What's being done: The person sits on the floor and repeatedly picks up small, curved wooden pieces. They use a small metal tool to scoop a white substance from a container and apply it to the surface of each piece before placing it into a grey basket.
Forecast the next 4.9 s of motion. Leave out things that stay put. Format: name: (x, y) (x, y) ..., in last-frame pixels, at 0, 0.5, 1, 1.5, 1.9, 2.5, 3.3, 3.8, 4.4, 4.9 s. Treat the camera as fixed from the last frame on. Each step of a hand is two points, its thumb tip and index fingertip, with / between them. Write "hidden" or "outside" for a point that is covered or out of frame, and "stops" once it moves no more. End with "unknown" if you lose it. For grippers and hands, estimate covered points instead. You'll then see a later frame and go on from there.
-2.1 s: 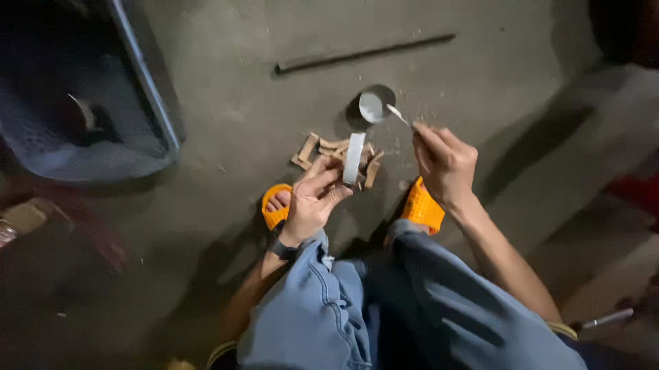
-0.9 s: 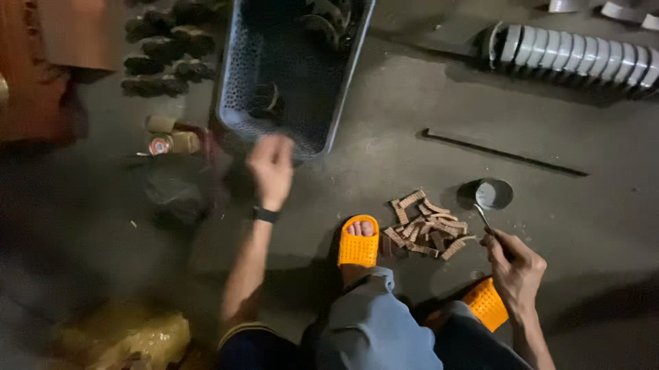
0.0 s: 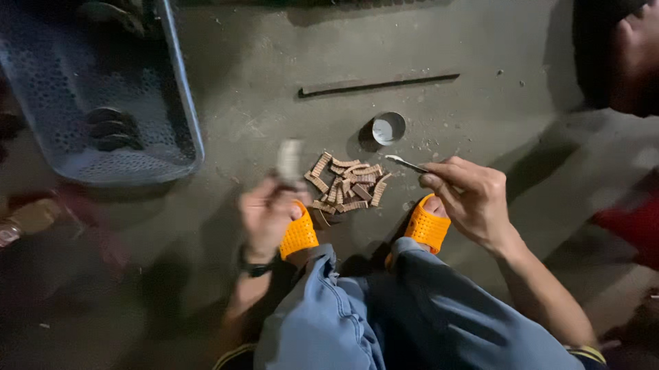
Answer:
small metal spatula: (410, 165) (396, 196) (405, 195) (402, 195) (407, 183) (413, 184) (403, 99) outside (394, 39) (415, 146)
curved metal brake shoe: (289, 164) (382, 173) (376, 170) (382, 176) (386, 185) (392, 196) (299, 71) outside outside hidden
left hand: (296, 193)/(294, 183) (397, 208)/(384, 195) (387, 203)/(376, 192) (386, 207)/(376, 197) (379, 209)/(377, 201) (380, 221)/(378, 211) (308, 100)/(304, 96) (303, 16)/(298, 13) (321, 13)/outside (118, 136)/(122, 141)
right hand: (425, 172)/(419, 172) (410, 202)/(409, 207) (421, 199)/(419, 201) (415, 198)/(415, 199) (420, 187)/(420, 192) (425, 188)/(427, 200) (399, 111)/(403, 113) (326, 3)/(333, 3) (377, 57)/(382, 66) (421, 157)/(423, 150)

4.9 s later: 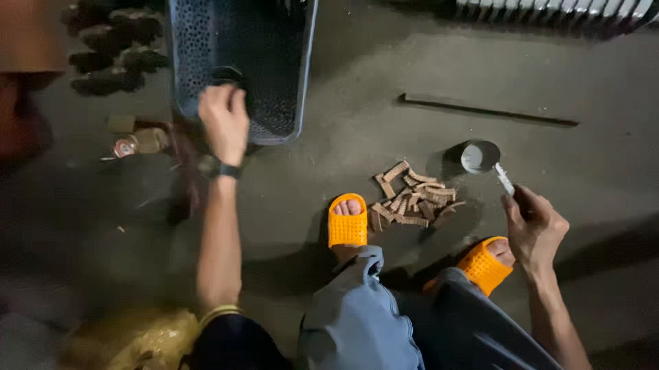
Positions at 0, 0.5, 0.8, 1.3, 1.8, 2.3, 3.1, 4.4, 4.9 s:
small metal spatula: (507, 183) (504, 176) (509, 187) (474, 220) (484, 213) (490, 211) (484, 212) (497, 215) (511, 218)
curved metal brake shoe: hidden (223, 88) (321, 140) (468, 193) (461, 192) (469, 199) (465, 192) (476, 211) (477, 227)
left hand: (243, 93)/(243, 98) (229, 97)/(224, 104) (319, 168)/(322, 153) (467, 231)/(460, 215) (459, 226)/(451, 214) (462, 229)/(458, 220) (464, 225)/(458, 213) (458, 232)/(459, 223) (454, 243)/(459, 233)
right hand: (510, 196)/(515, 189) (508, 191)/(522, 187) (518, 201)/(511, 206) (489, 228)/(486, 237) (502, 223)/(501, 229) (502, 215)/(507, 211) (503, 227)/(501, 226) (511, 223)/(513, 230) (519, 228)/(519, 238)

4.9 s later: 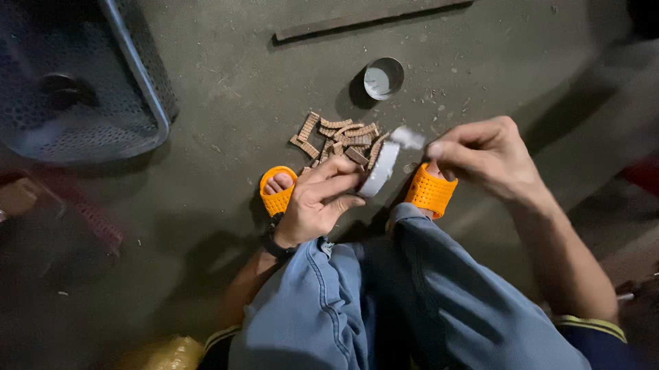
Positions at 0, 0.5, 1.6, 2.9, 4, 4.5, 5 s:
small metal spatula: (416, 142) (404, 140) (377, 156) (397, 148) (393, 150) (376, 169) (385, 154)
curved metal brake shoe: (380, 169) (357, 141) (356, 137) (373, 157) (366, 151) (351, 140) (366, 155)
left hand: (363, 195)/(365, 181) (360, 182)/(355, 167) (360, 175)/(350, 161) (361, 186)/(360, 174) (360, 185)/(354, 172) (356, 179)/(348, 165) (358, 185)/(354, 172)
right hand: (426, 151)/(430, 160) (419, 149)/(420, 155) (395, 160)/(401, 160) (409, 155)/(412, 161) (407, 156)/(410, 165) (398, 169)/(403, 175) (402, 156)/(408, 169)

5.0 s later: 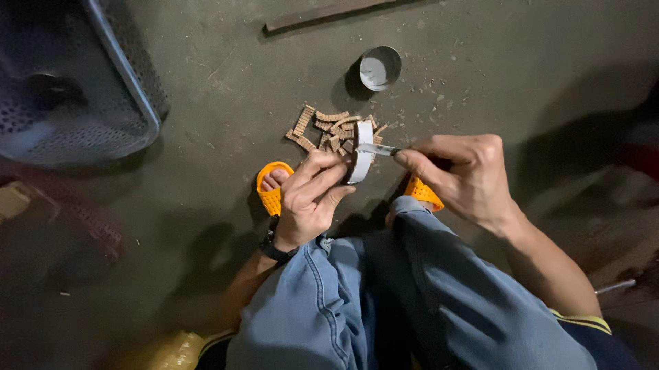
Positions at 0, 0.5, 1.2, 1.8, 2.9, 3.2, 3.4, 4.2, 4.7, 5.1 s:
small metal spatula: (383, 150) (400, 142) (389, 105) (401, 89) (386, 95) (389, 91) (395, 92) (413, 90) (388, 156) (386, 137)
curved metal brake shoe: (362, 152) (376, 162) outside outside hidden hidden hidden hidden hidden hidden
curved metal brake shoe: hidden hidden hidden hidden hidden hidden hidden (69, 130) (345, 141) (340, 137)
left hand: (356, 183)/(351, 170) (360, 192)/(358, 178) outside outside (372, 93)/(379, 41) (358, 113)/(341, 57) (191, 115)/(172, 107) (101, 163)/(101, 160) (366, 177)/(348, 164) (358, 175)/(346, 165)
right hand: (400, 152)/(407, 165) (414, 147)/(421, 161) (401, 121)/(398, 113) (410, 105)/(409, 94) (399, 98)/(397, 99) (402, 104)/(403, 98) (402, 104)/(408, 102) (421, 106)/(421, 98) (405, 160)/(405, 169) (402, 147)/(405, 154)

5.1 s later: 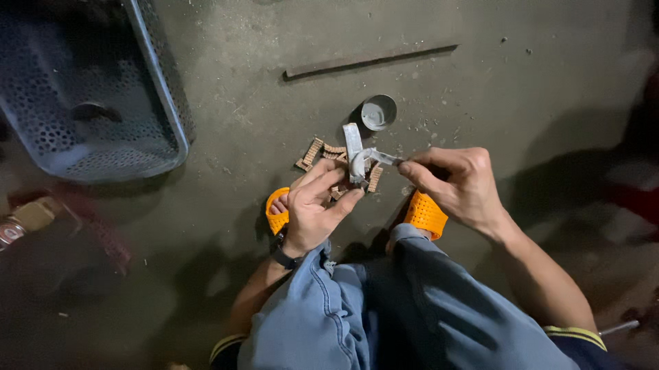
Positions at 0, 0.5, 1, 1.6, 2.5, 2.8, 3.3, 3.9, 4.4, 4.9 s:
small metal spatula: (389, 159) (384, 180) (388, 167) (398, 160) (385, 134) (380, 134) (386, 130) (407, 127) (394, 173) (396, 160)
curved metal brake shoe: (354, 152) (360, 154) (370, 163) (378, 177) outside outside outside stops
curved metal brake shoe: (95, 112) (95, 112) (95, 112) (95, 112) (95, 112) (95, 112) (95, 112) (121, 126) (361, 157) (363, 157)
left hand: (365, 189)/(355, 181) (367, 189)/(357, 179) (365, 196)/(360, 186) (364, 206)/(362, 196) outside outside (119, 115)/(119, 120) (133, 157)/(136, 148) (373, 194)/(368, 182) (374, 194)/(363, 183)
right hand: (402, 167)/(405, 174) (398, 183)/(402, 183) (405, 170)/(407, 175) (411, 166)/(415, 178) (392, 146)/(388, 139) (387, 145)/(383, 141) (392, 143)/(392, 138) (413, 140)/(421, 128) (407, 177)/(407, 186) (409, 167)/(411, 174)

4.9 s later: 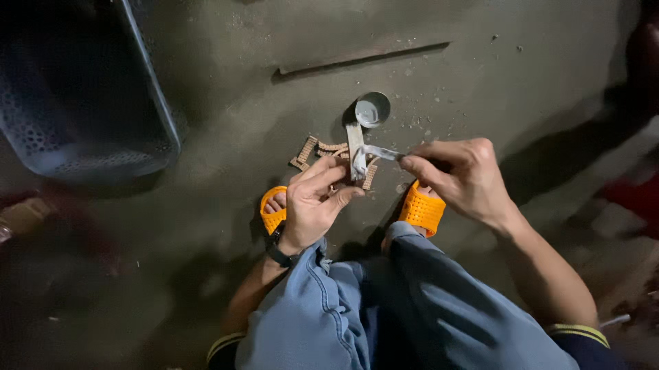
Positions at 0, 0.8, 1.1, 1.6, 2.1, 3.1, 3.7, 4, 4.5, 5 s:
small metal spatula: (389, 155) (390, 170) (395, 160) (413, 154) (412, 113) (394, 121) (379, 138) (354, 152) (357, 155) (397, 111)
curved metal brake shoe: (356, 152) (367, 159) (372, 167) (381, 180) (299, 76) hidden hidden hidden hidden hidden
ribbed tan curved piece: (306, 150) (306, 150) (306, 150) (306, 150) (306, 150) (306, 150) (312, 145) (348, 137) (343, 136) (348, 143)
left hand: (368, 189)/(357, 179) (369, 192)/(362, 182) (368, 196)/(363, 187) (370, 206)/(371, 194) (298, 106)/(297, 107) (296, 161)/(291, 152) (308, 168)/(297, 160) (345, 167)/(331, 160) (346, 161)/(335, 159) (342, 164)/(332, 157)
right hand: (403, 162)/(405, 168) (402, 173)/(406, 176) (409, 164)/(412, 172) (427, 161)/(424, 169) (414, 128)/(411, 123) (400, 137)/(396, 133) (390, 151)/(382, 153) (368, 163)/(364, 171) (377, 161)/(374, 164) (407, 130)/(398, 133)

